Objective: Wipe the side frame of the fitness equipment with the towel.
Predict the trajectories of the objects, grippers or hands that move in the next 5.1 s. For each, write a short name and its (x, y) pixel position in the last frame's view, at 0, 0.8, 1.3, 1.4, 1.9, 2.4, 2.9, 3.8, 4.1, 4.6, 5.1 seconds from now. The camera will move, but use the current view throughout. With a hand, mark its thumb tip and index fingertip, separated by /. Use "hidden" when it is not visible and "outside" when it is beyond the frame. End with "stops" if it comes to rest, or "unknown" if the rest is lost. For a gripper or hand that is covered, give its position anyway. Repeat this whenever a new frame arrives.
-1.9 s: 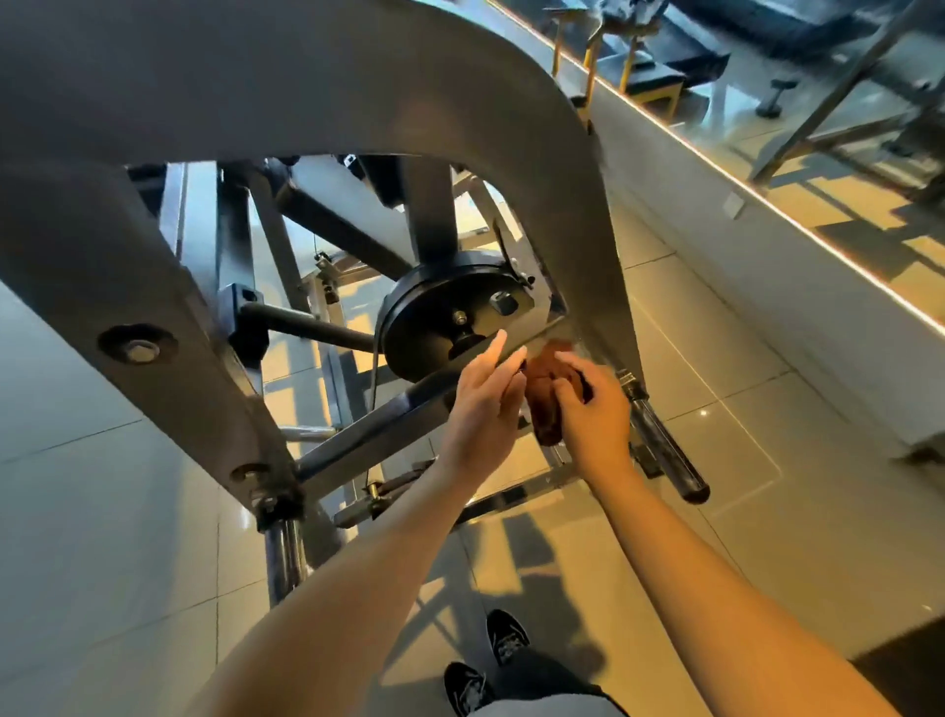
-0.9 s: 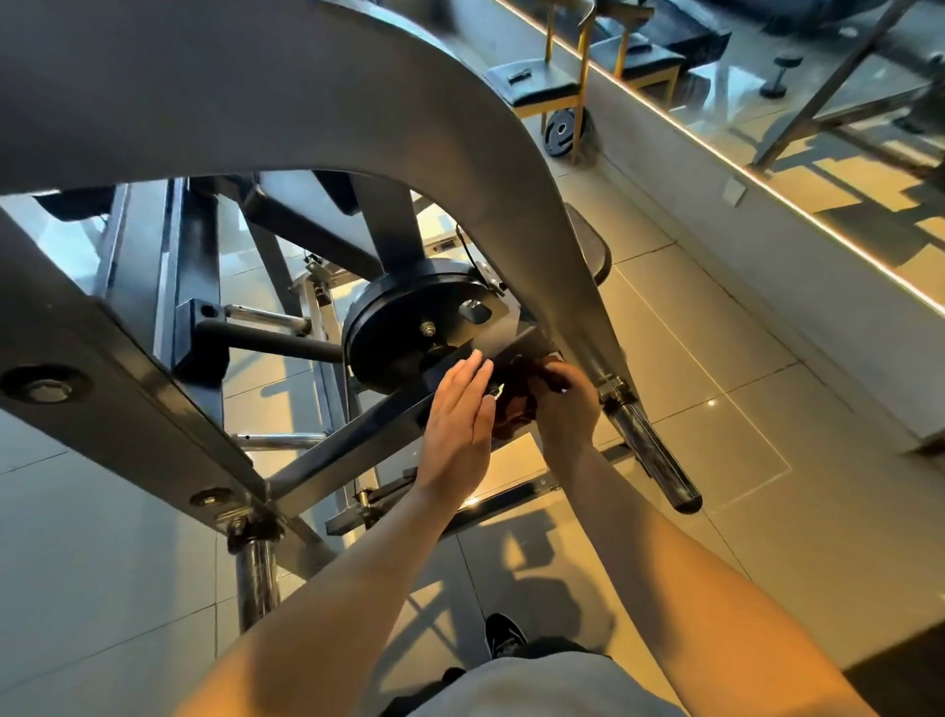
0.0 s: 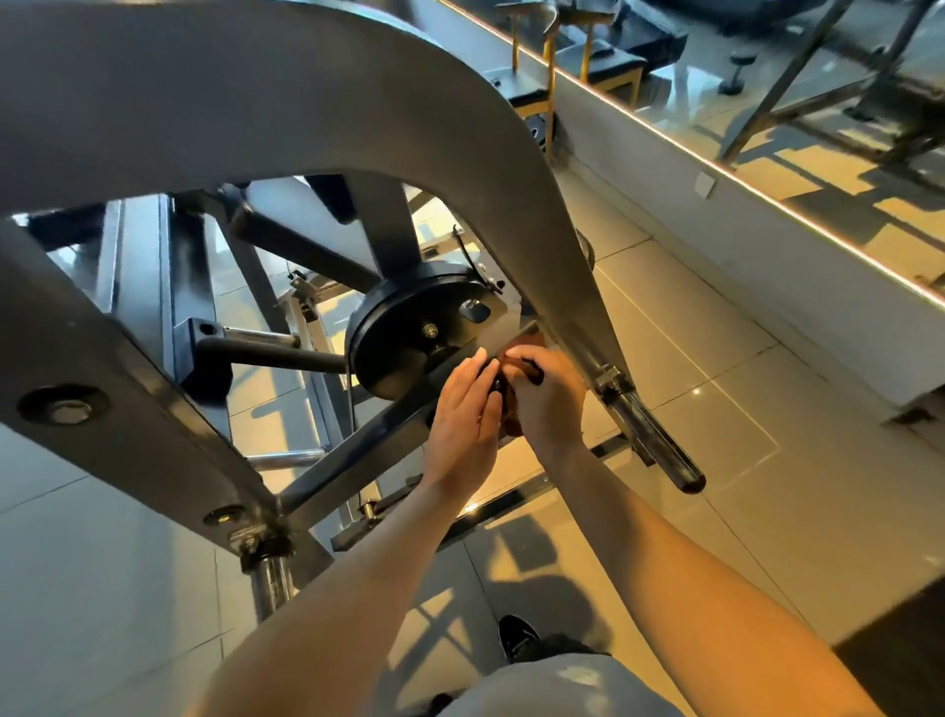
reddish-brown towel: (512, 387) (515, 376) (505, 439) (492, 456) (357, 587) (360, 522) (325, 520) (339, 503) (312, 534) (304, 548) (335, 529)
left hand: (491, 388)/(492, 363) (488, 394)/(493, 365) (490, 407)/(491, 379) (492, 432)/(499, 408) (349, 565)/(357, 557) (302, 555)/(313, 522) (301, 526)/(310, 492) (290, 554)/(301, 520) (281, 562)/(288, 526) (286, 555)/(290, 518) (312, 517)/(317, 484)
right hand: (523, 366)/(518, 357) (525, 368)/(512, 362) (519, 420)/(508, 416) (509, 438)/(499, 428) (377, 569)/(372, 537) (370, 527)/(367, 495) (327, 517)/(317, 502) (337, 512)/(326, 499) (336, 514)/(324, 499) (291, 548)/(276, 539) (341, 515)/(319, 509)

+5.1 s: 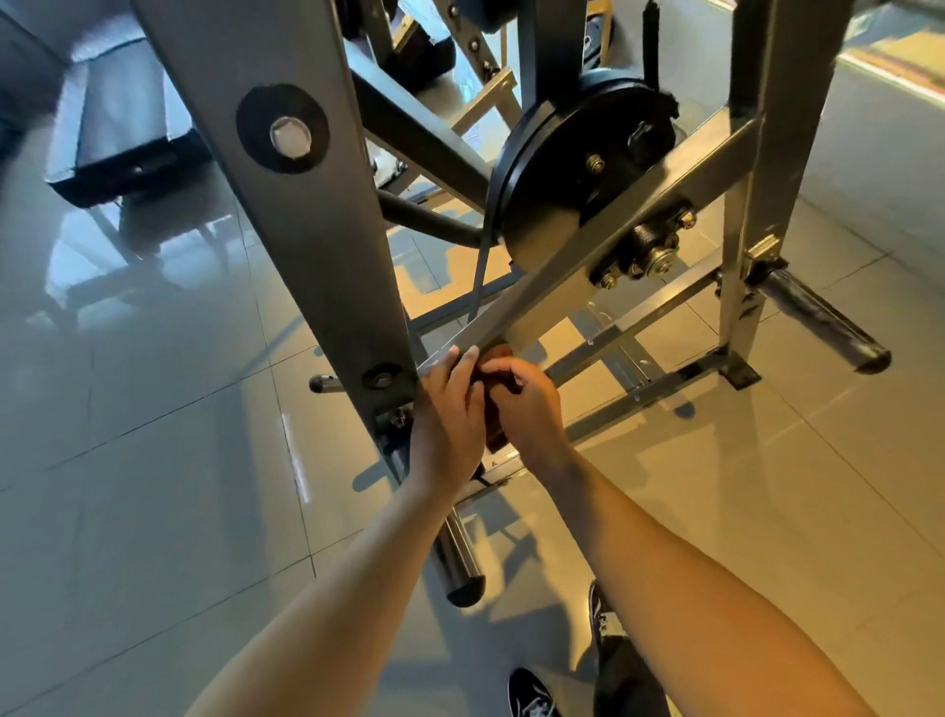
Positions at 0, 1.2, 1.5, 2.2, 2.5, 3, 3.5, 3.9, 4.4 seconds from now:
reddish-brown towel: (493, 396) (535, 371) (621, 315) (851, 244) (864, 213) (854, 203) (815, 209) (816, 188) (807, 188)
left hand: (474, 379)/(467, 351) (521, 325)/(528, 336) (615, 257)/(609, 253) (849, 196)/(833, 177) (859, 182)/(836, 165) (833, 185)/(795, 180) (803, 206)/(784, 202) (818, 189)/(789, 180) (817, 189)/(787, 189)
right hand: (496, 384)/(477, 373) (553, 310)/(532, 295) (649, 257)/(622, 239) (860, 190)/(848, 162) (871, 179)/(840, 174) (871, 145)/(843, 149) (810, 173)/(771, 171) (812, 163)/(770, 160) (819, 162)/(775, 158)

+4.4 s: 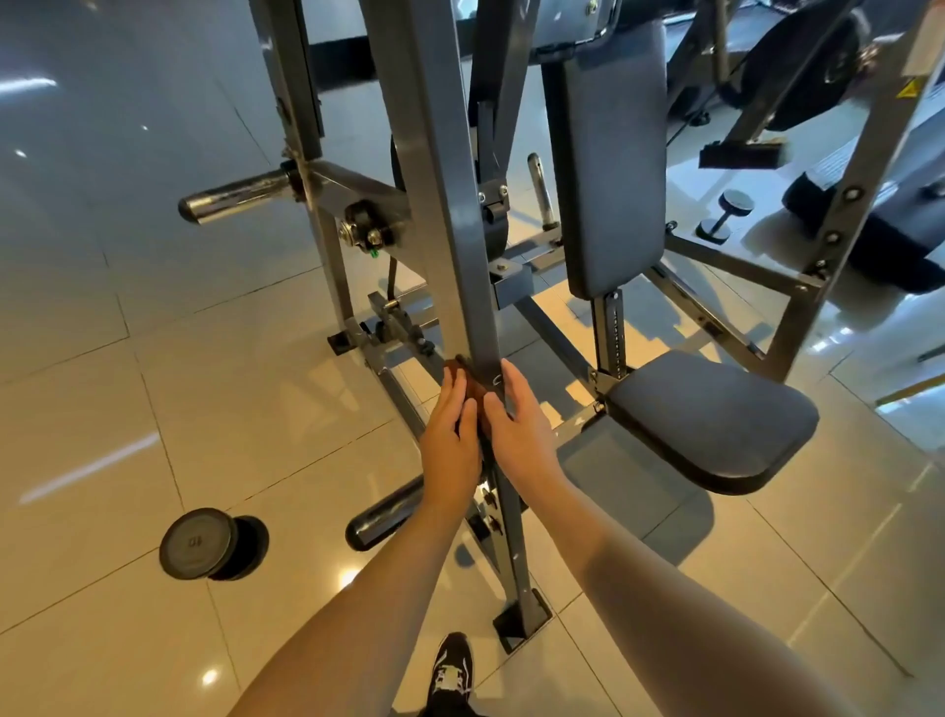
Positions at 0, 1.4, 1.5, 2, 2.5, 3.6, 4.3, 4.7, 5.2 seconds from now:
reddish-brown towel: (470, 389) (474, 386) (470, 392) (468, 395) (476, 461) (472, 397) (479, 376) (470, 373) (438, 339)
left hand: (469, 398)/(461, 365) (469, 387)/(461, 353) (465, 396)/(460, 363) (463, 391)/(462, 360) (474, 409)/(484, 384) (462, 357)/(458, 333) (463, 363)/(460, 337) (457, 356)/(459, 345) (426, 332)/(446, 320)
right hand: (493, 391)/(501, 357) (495, 373)/(505, 341) (492, 376)/(502, 342) (488, 391)/(500, 358) (486, 403)/(485, 380) (495, 387)/(511, 373) (483, 378)/(499, 364) (467, 375)/(487, 360) (455, 316)/(465, 311)

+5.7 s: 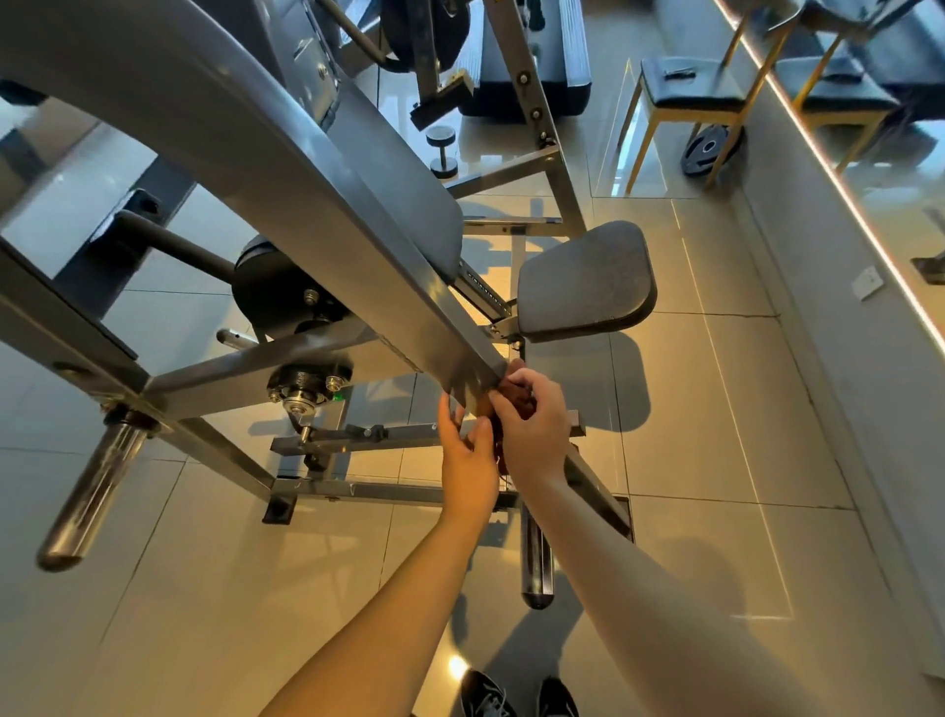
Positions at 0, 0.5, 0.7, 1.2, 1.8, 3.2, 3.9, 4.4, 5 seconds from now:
reddish-brown towel: (503, 409) (526, 472) (512, 426) (500, 442) (488, 452) (483, 457) (513, 447) (535, 428) (464, 485)
left hand: (483, 417)/(445, 387) (490, 427)/(461, 401) (485, 426)/(479, 415) (489, 417)/(485, 410) (479, 422)/(484, 406) (476, 446)/(490, 432) (513, 436)/(505, 429) (516, 440)/(529, 424) (450, 470)/(455, 472)
right hand: (500, 393)/(506, 381) (540, 448)/(540, 430) (522, 413)/(526, 401) (508, 437)/(509, 419) (512, 442)/(506, 427) (494, 451)/(492, 436) (538, 445)/(531, 431) (555, 418)/(545, 408) (477, 484)/(471, 474)

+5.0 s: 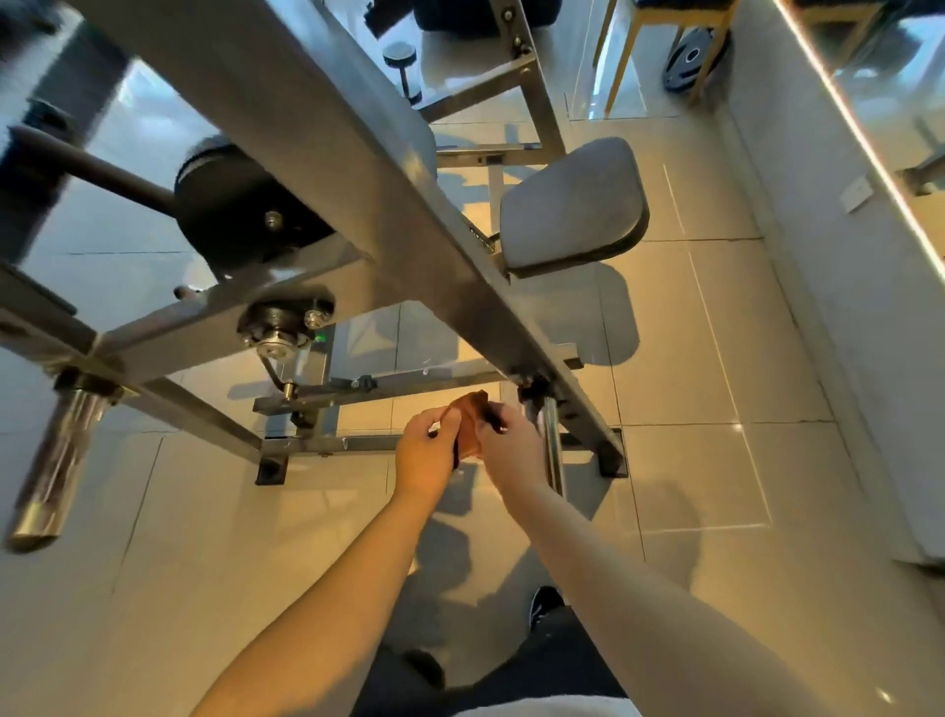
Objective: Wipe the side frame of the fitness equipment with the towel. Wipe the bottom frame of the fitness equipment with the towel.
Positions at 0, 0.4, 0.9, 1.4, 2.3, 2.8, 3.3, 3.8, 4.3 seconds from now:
reddish-brown towel: (468, 424) (376, 444) (359, 466) (333, 458) (241, 480) (225, 474) (181, 437) (197, 421) (202, 440)
left hand: (452, 409)/(457, 412) (362, 425)/(372, 423) (359, 425)/(367, 424) (321, 432)/(329, 429) (219, 466)/(218, 458) (199, 461)/(197, 452) (181, 430)/(168, 426) (200, 426)/(191, 413) (197, 440)/(193, 434)
right hand: (482, 422)/(474, 412) (383, 432)/(393, 416) (373, 428)/(369, 424) (339, 432)/(337, 425) (237, 454)/(230, 450) (215, 453)/(201, 448) (196, 424)/(189, 419) (194, 426)/(198, 403) (201, 427)/(202, 409)

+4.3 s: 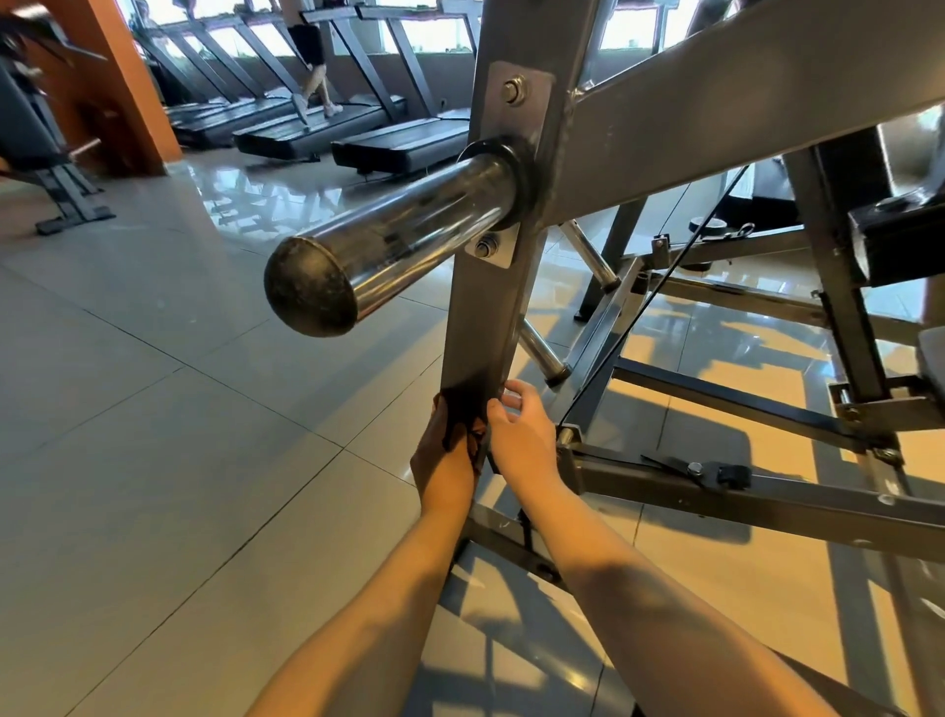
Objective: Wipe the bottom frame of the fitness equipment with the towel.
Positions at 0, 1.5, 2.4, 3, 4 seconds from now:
reddish-brown towel: (467, 429) (470, 487) (467, 477) (470, 488) (472, 512)
left hand: (462, 423)/(461, 412) (461, 471)/(462, 469) (467, 455)/(466, 447) (455, 454)/(460, 450) (454, 484)/(457, 485)
right hand: (498, 395)/(506, 376) (487, 460)/(488, 440) (480, 443)/(480, 425) (478, 446)/(482, 429) (481, 453)/(488, 436)

